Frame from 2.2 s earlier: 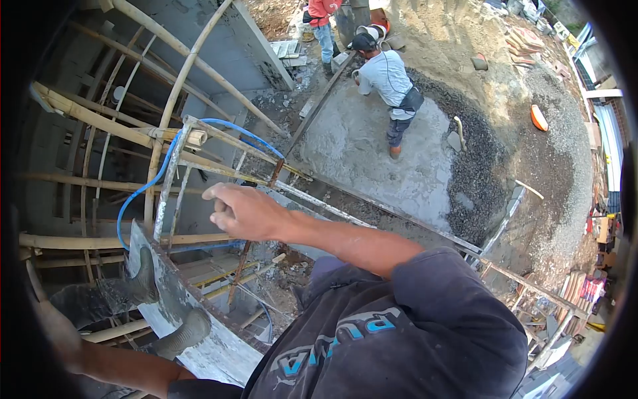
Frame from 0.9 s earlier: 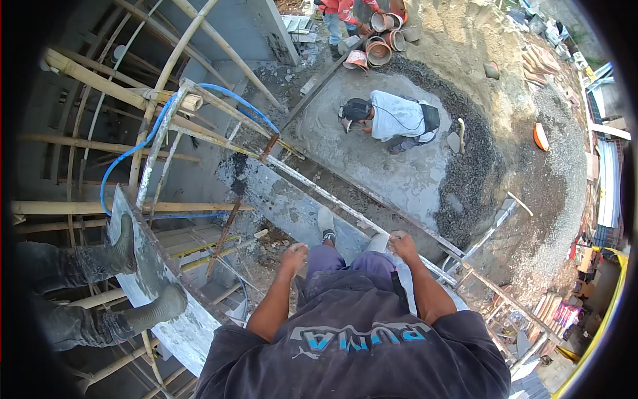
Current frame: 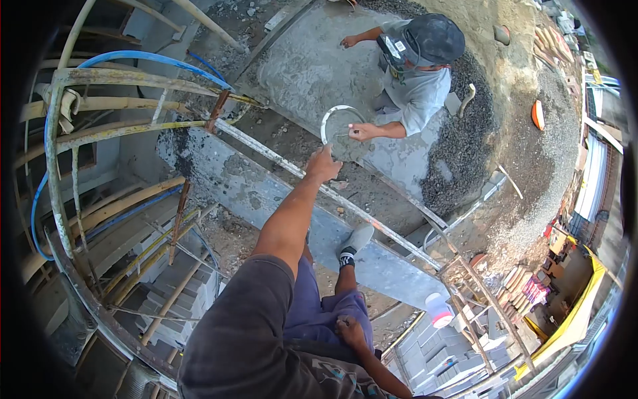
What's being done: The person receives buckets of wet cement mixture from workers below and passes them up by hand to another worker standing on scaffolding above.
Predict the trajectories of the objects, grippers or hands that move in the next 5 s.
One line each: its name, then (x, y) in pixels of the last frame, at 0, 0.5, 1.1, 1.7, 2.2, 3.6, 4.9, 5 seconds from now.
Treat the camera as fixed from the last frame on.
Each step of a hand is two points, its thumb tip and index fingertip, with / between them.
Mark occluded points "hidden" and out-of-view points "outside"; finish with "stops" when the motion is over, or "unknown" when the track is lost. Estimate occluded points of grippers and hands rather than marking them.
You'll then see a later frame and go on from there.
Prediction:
white-rimmed cement bucket: (344, 130) (320, 177) hidden hidden hidden hidden hidden hidden
orange bucket with yellow handle: outside outside outside outside outside (346, 157) hidden hidden
left hand: (340, 163)/(327, 144) (341, 196)/(333, 184) (224, 332)/(220, 333) unknown
right hand: (340, 320)/(339, 319) (343, 320)/(340, 320) (383, 310)/(380, 307) (405, 291)/(402, 291) (416, 288)/(412, 285) (357, 329)/(355, 328) (390, 282)/(389, 278) (392, 284)/(391, 284)

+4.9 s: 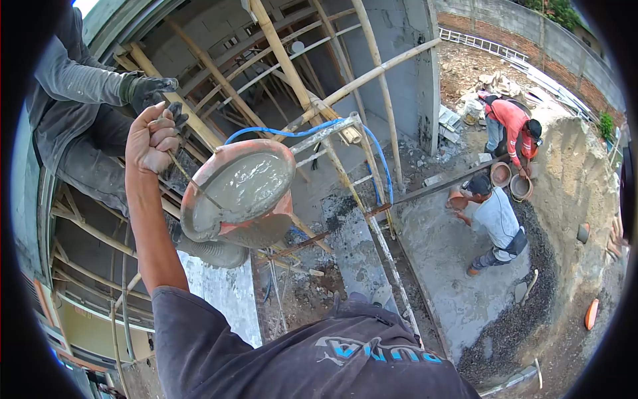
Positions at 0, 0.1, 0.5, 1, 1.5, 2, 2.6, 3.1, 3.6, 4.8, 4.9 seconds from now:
orange bucket with yellow handle: (241, 195) (234, 189) (173, 108) hidden hidden hidden hidden hidden hidden hidden hidden
cement-stained orange bucket: (457, 201) (457, 201) (457, 201) (457, 201) (443, 247) (437, 242) (382, 160) (265, 182) (181, 114) hidden hidden
left hand: (156, 105)/(162, 112) (146, 106)/(150, 112) (139, 37)/(138, 37) (416, 221)/(410, 210) (438, 273)/(435, 270) (421, 277)/(414, 273) (376, 212)/(370, 222) (217, 85)/(211, 104) (163, 20)/(164, 27) (371, 285)/(371, 287) (372, 282)/(372, 284)
right hand: (418, 355)/(419, 354) (419, 357)/(418, 357) (439, 345)/(436, 347) (416, 371)/(414, 372) (381, 359)/(378, 360) (384, 357)/(381, 358) (366, 229)/(370, 226) (213, 122)/(224, 116) (258, 101)/(270, 76) (423, 318)/(422, 321) (426, 296)/(427, 300)

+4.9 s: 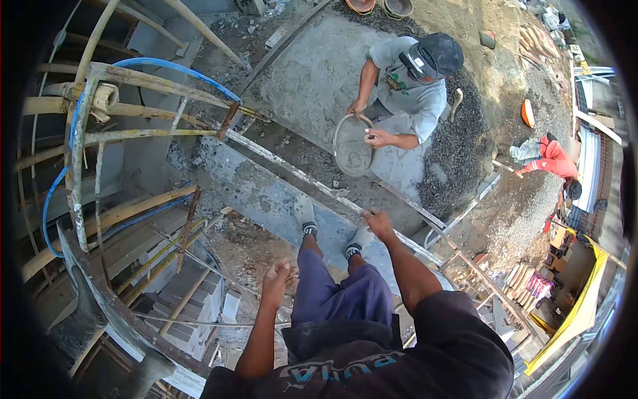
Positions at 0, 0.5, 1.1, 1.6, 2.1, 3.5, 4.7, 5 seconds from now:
tan-rimmed cement bucket: (354, 146) (342, 174) (318, 246) hidden hidden hidden hidden hidden
left hand: (286, 265)/(287, 261) (281, 307)/(282, 307) (341, 234)/(359, 244) outside unknown
right hand: (362, 213)/(365, 212) (363, 184)/(360, 190) (344, 249)/(339, 257) outside unknown

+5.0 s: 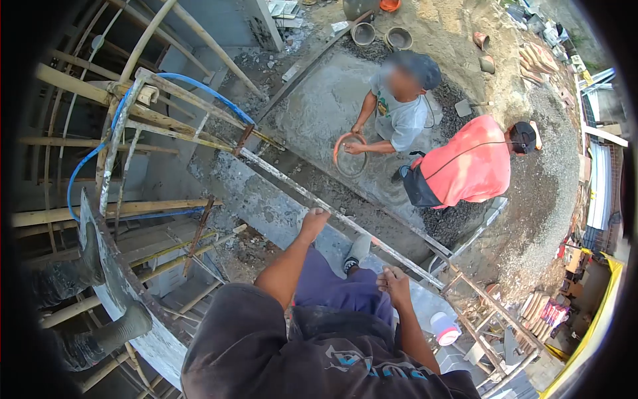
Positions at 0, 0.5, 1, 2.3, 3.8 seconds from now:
orange bucket with yellow-green handle: (350, 155) (350, 155) (329, 130) outside hidden
left hand: (328, 213)/(324, 214) (332, 163)/(322, 157) (337, 143)/(325, 132) (79, 353)/(88, 366) (173, 249)/(162, 228)
right hand: (387, 270)/(383, 270) (356, 262)/(358, 266) (351, 265)/(352, 269) (377, 246)/(378, 249) (415, 279)/(413, 283)

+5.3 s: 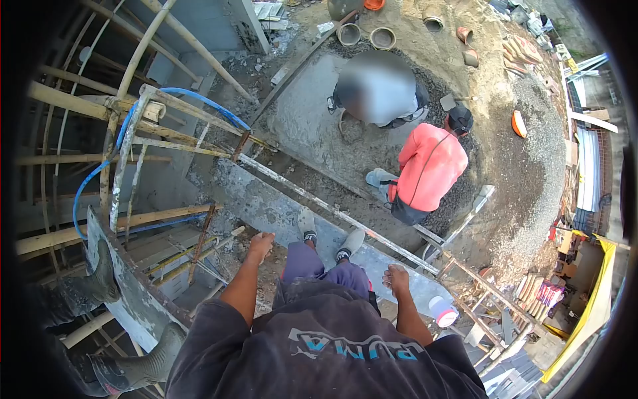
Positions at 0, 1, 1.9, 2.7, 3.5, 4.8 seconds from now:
gray-brown cement bucket: (351, 126) (351, 126) (351, 126) (324, 176) (234, 235) hidden
left hand: (274, 234)/(273, 239) (317, 159)/(311, 156) (334, 135)/(324, 130) (323, 158)/(322, 162) (179, 267)/(179, 277) outside
right hand: (390, 266)/(388, 267) (326, 280)/(330, 286) (323, 282)/(326, 287) (339, 284)/(338, 291) (345, 261)/(345, 264) (387, 254)/(388, 259)

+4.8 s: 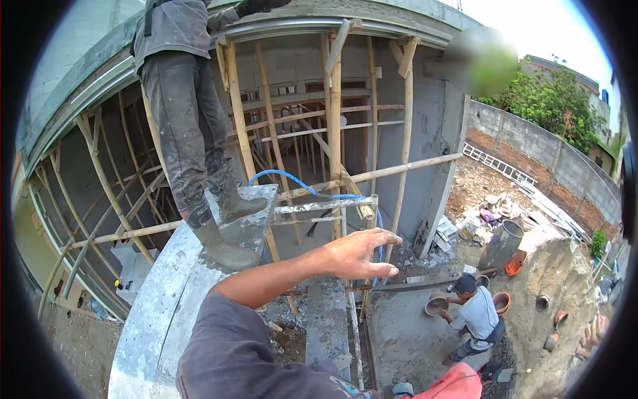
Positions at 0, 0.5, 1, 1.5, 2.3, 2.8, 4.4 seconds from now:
gray-brown cement bucket: (437, 305) (437, 305) (437, 305) (437, 305) (435, 300) (422, 287) hidden
left hand: (393, 271)/(396, 239) (294, 358)/(287, 360) (342, 336)/(337, 337) (401, 323)/(397, 321) (429, 329)/(426, 322) (414, 323)/(409, 325) (331, 78)/(319, 60)
right hand: (392, 398)/outside outside outside (334, 381)/(330, 386) (325, 386)/(319, 388) (329, 385)/(324, 388) (381, 382)/(380, 388)

